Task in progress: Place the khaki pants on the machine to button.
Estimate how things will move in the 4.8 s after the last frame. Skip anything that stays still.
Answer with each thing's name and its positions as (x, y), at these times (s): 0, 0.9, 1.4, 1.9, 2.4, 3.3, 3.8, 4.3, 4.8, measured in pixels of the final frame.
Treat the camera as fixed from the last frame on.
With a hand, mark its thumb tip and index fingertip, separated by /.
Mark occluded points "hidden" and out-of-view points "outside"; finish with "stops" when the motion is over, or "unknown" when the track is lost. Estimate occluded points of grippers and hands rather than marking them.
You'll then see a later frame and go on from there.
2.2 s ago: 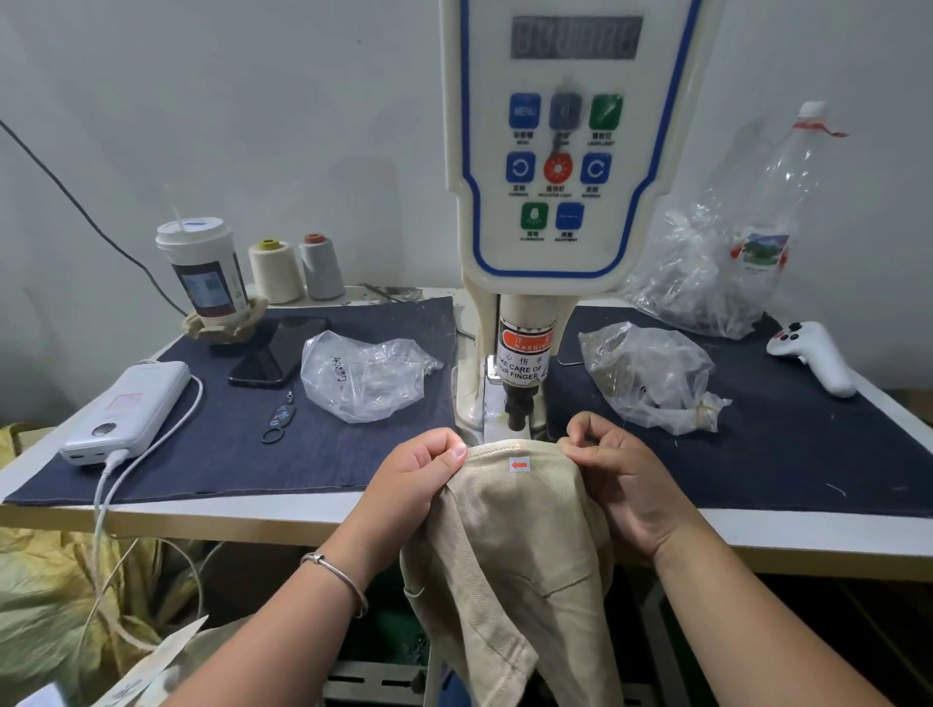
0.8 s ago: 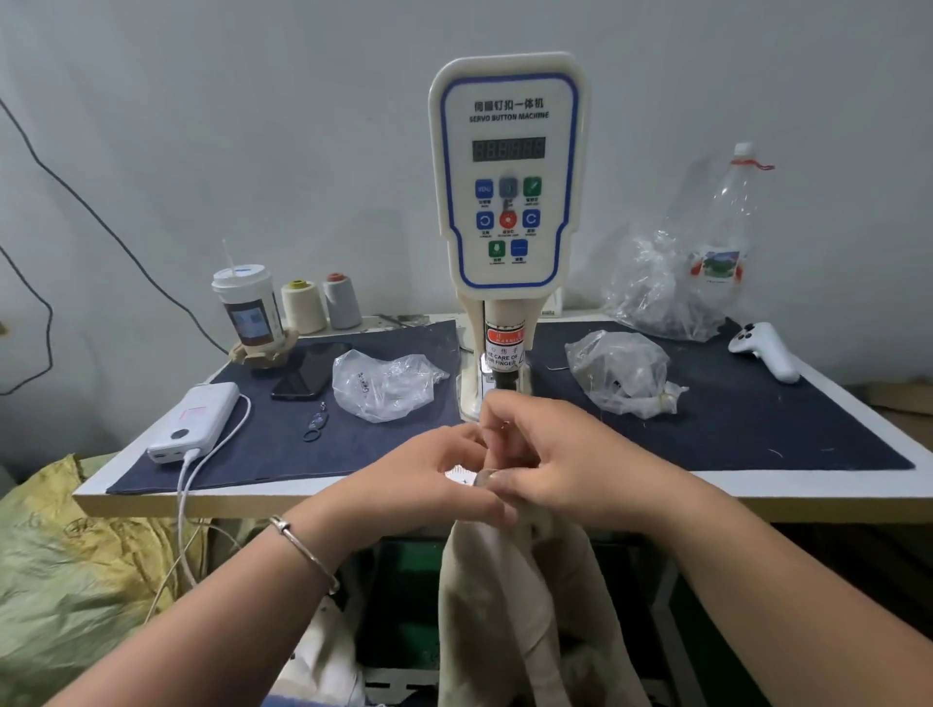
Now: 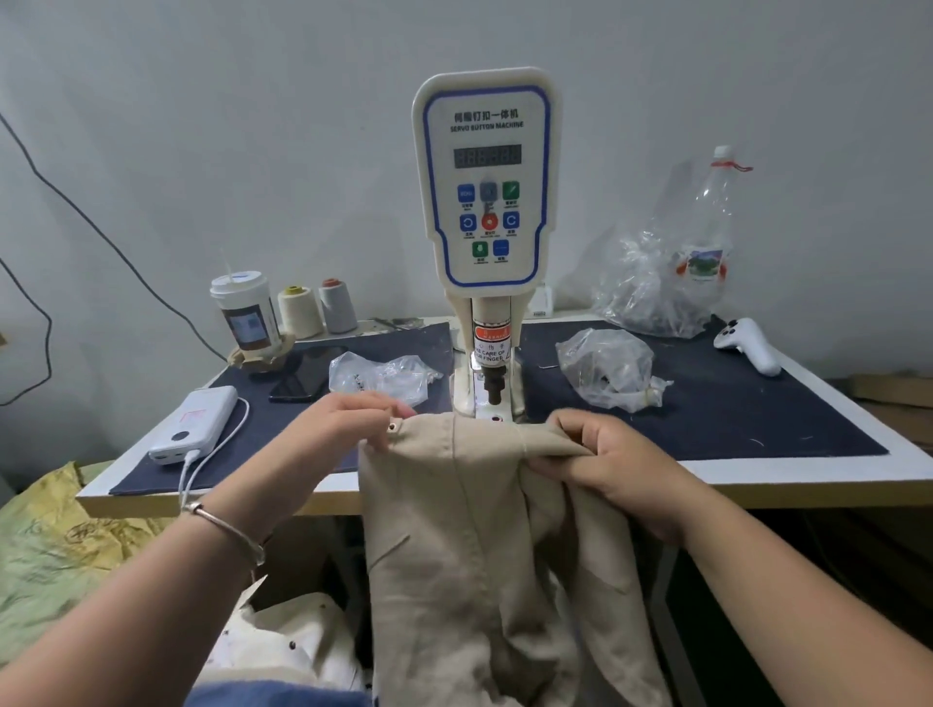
khaki shorts: (496, 554) (556, 589) (720, 679) (599, 578) (452, 468) (440, 444) (440, 438) (437, 433) (444, 445)
left hand: (383, 437)/(385, 456) (494, 508)/(524, 482) (726, 512)/(698, 502) (578, 452)/(585, 462) (418, 402)/(430, 408) (417, 428)/(427, 422) (410, 437)/(423, 435) (417, 434)/(425, 429) (415, 430)/(426, 424)
right hand: (525, 463)/(552, 465) (556, 446)/(553, 425) (925, 518)/(927, 509) (639, 440)/(644, 439) (615, 379)/(598, 376) (591, 379)/(597, 386) (590, 376)/(592, 378) (612, 366)/(607, 375) (572, 385)/(573, 381)

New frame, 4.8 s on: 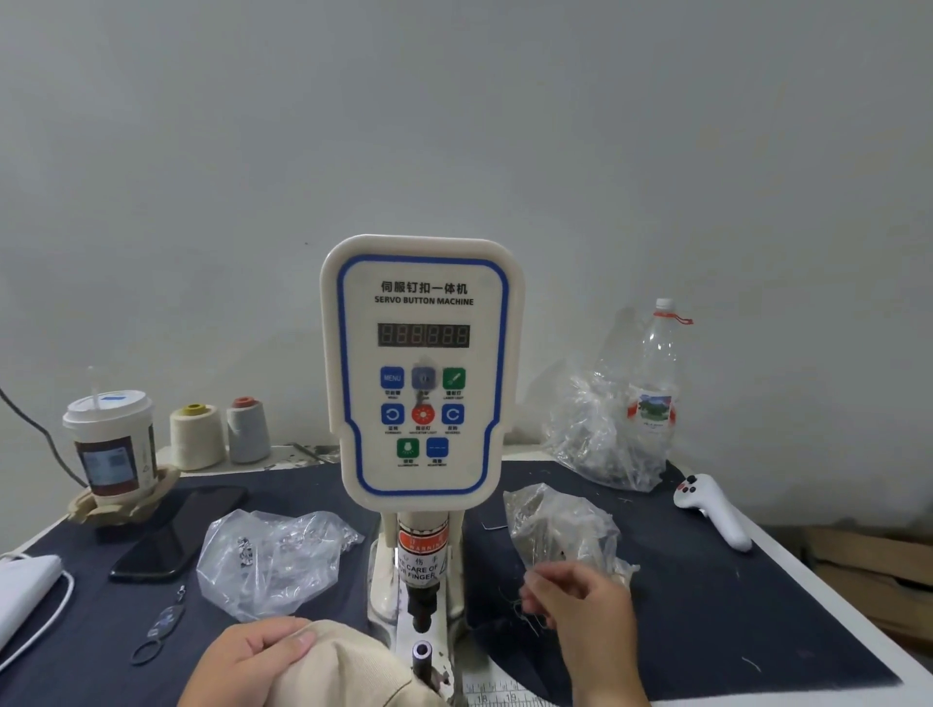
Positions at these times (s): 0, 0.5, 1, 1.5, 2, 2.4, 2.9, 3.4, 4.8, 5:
khaki shorts: (350, 673) (349, 687) (348, 680) (346, 673) (349, 677) (347, 676) (350, 680) (352, 690) outside outside
small metal rivet cap: (528, 577) (452, 621) (423, 627) stops
right hand: (527, 583)/(528, 580) (452, 631)/(452, 623) (429, 628)/(423, 620) (419, 645)/(429, 630) (412, 647)/(425, 629) (405, 647)/(424, 625) (410, 658)/(427, 636) (401, 658)/(420, 636) (431, 643)/(428, 629) (437, 639)/(437, 625)

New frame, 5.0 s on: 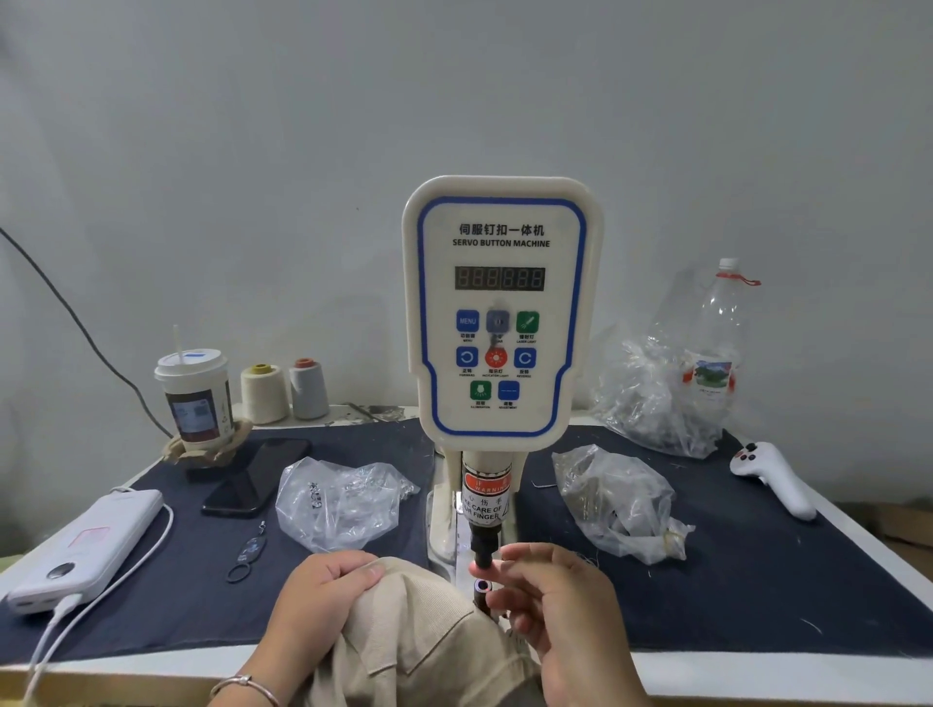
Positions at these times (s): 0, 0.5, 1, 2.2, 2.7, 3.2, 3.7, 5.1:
khaki shorts: (420, 641) (406, 637) (359, 653) (371, 690) (366, 691) outside outside outside
small metal rivet tack: hidden hidden hidden hidden hidden (371, 631) (493, 571) hidden
left hand: (380, 572)/(395, 580) (386, 564)/(388, 590) (360, 573)/(364, 588) (361, 576)/(349, 598) (365, 574)/(355, 595) (376, 566)/(370, 591) (381, 566)/(381, 586) outside
right hand: (497, 576)/(497, 563) (475, 630)/(461, 617) (329, 498)/(314, 492) (331, 485)/(325, 481) (318, 466)/(325, 468) (375, 629)/(369, 633) (492, 569)/(497, 577) outside/(462, 643)

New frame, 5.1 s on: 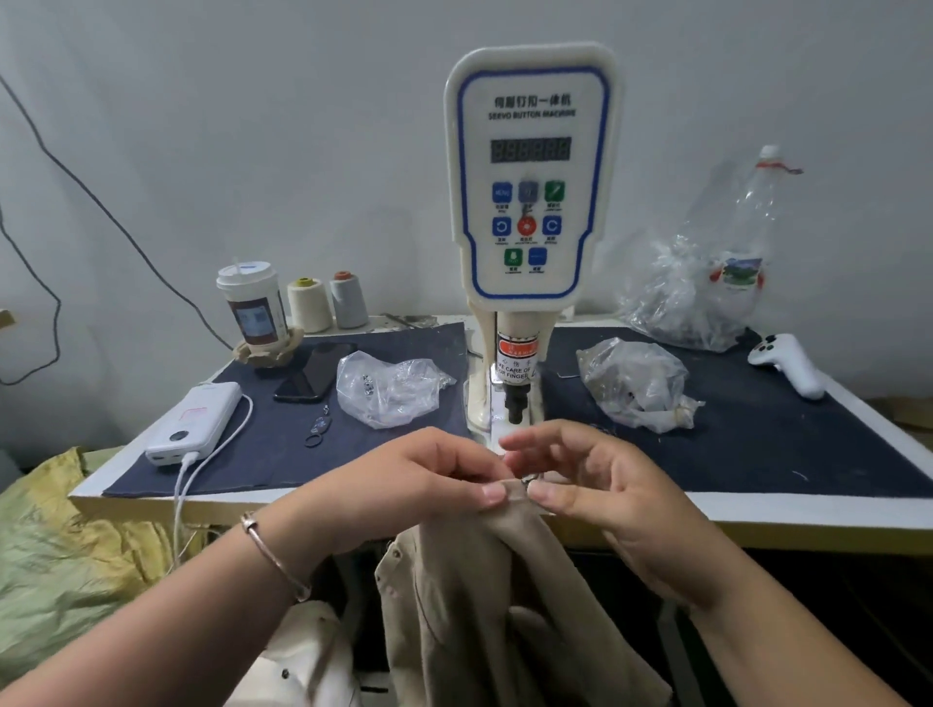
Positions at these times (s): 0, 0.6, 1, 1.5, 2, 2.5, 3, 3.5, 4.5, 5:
khaki shorts: (503, 612) (612, 628) (551, 576) (525, 541) (522, 543) (528, 545) (526, 542) (525, 543) (525, 590) outside
small metal rivet cap: hidden hidden hidden hidden hidden hidden hidden (515, 437) (538, 481) hidden
left hand: (506, 491)/(529, 506) (533, 516)/(487, 522) (487, 456)/(490, 475) (475, 438)/(458, 456) (477, 444)/(466, 461) (478, 442)/(469, 461) (480, 442)/(470, 461) (478, 441)/(469, 460) (495, 473)/(476, 494) (471, 565)/(456, 611)
right hand: (528, 492)/(502, 450) (639, 478)/(648, 500) (583, 463)/(589, 468) (557, 444)/(569, 452) (559, 441)/(562, 451) (561, 443)/(562, 451) (562, 444)/(563, 452) (561, 444)/(564, 453) (571, 490)/(555, 499) (619, 672)/(555, 693)

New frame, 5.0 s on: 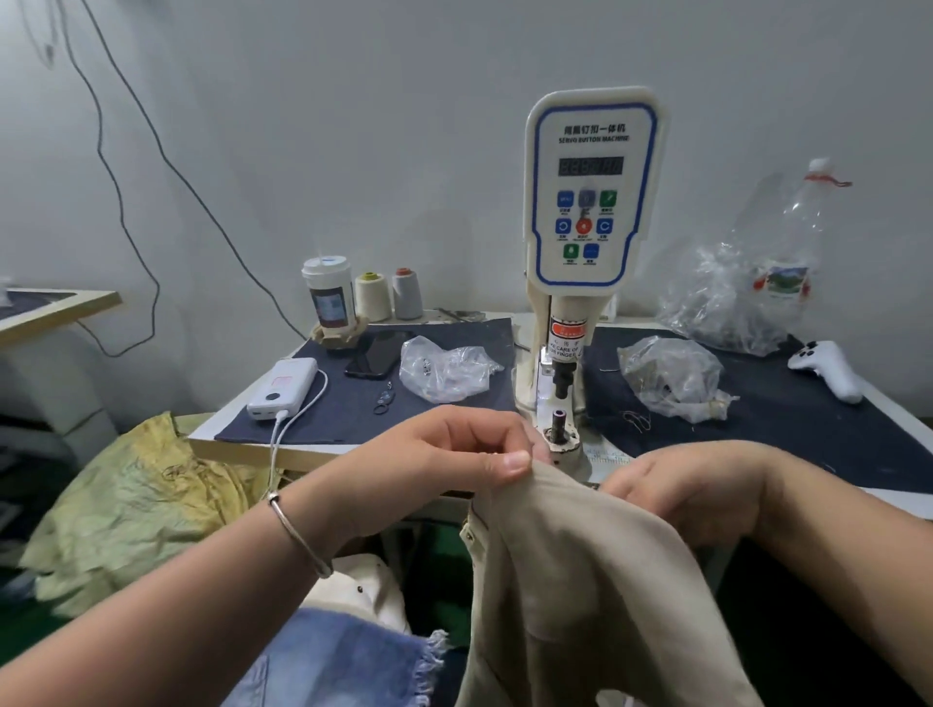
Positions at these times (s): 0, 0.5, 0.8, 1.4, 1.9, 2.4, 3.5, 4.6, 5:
khaki shorts: (590, 605) (670, 548) (522, 513) (115, 624) outside outside hidden hidden hidden
left hand: (535, 460)/(526, 486) (460, 647)/(490, 625) (203, 677)/(315, 553) unknown
right hand: (641, 547)/(592, 556) (627, 425)/(574, 377) (561, 386)/(471, 293) (301, 340)/(190, 274) (161, 502)/(69, 515) outside unknown

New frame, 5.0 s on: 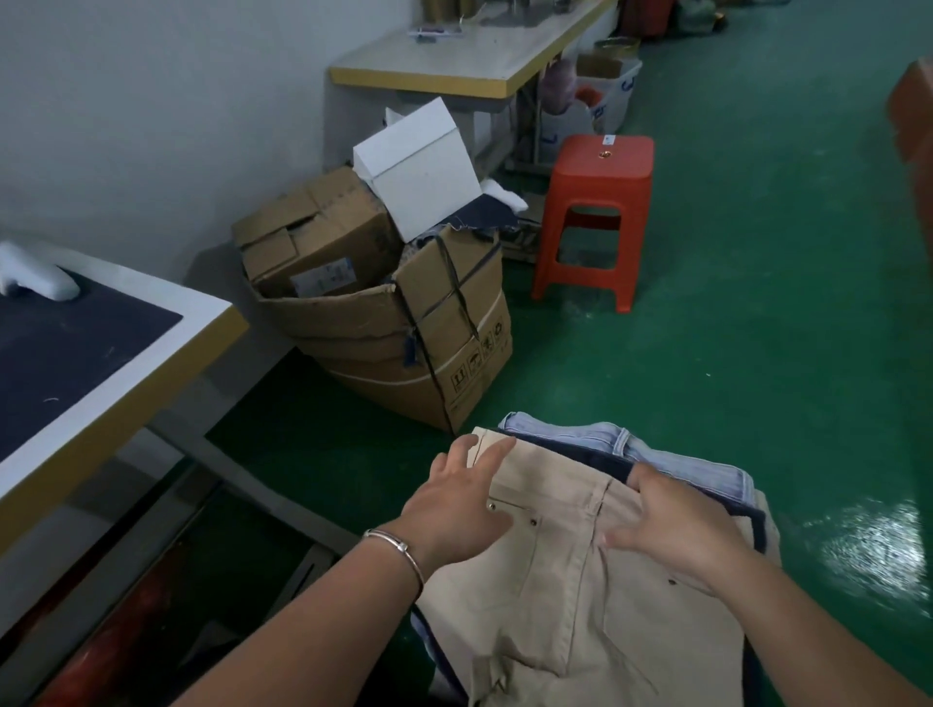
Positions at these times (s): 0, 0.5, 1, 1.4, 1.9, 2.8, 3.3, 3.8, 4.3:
left hand: (509, 512)/(516, 429) (468, 533)/(477, 495) unknown
right hand: (594, 532)/(625, 496) (550, 519)/(504, 502) outside outside outside unknown

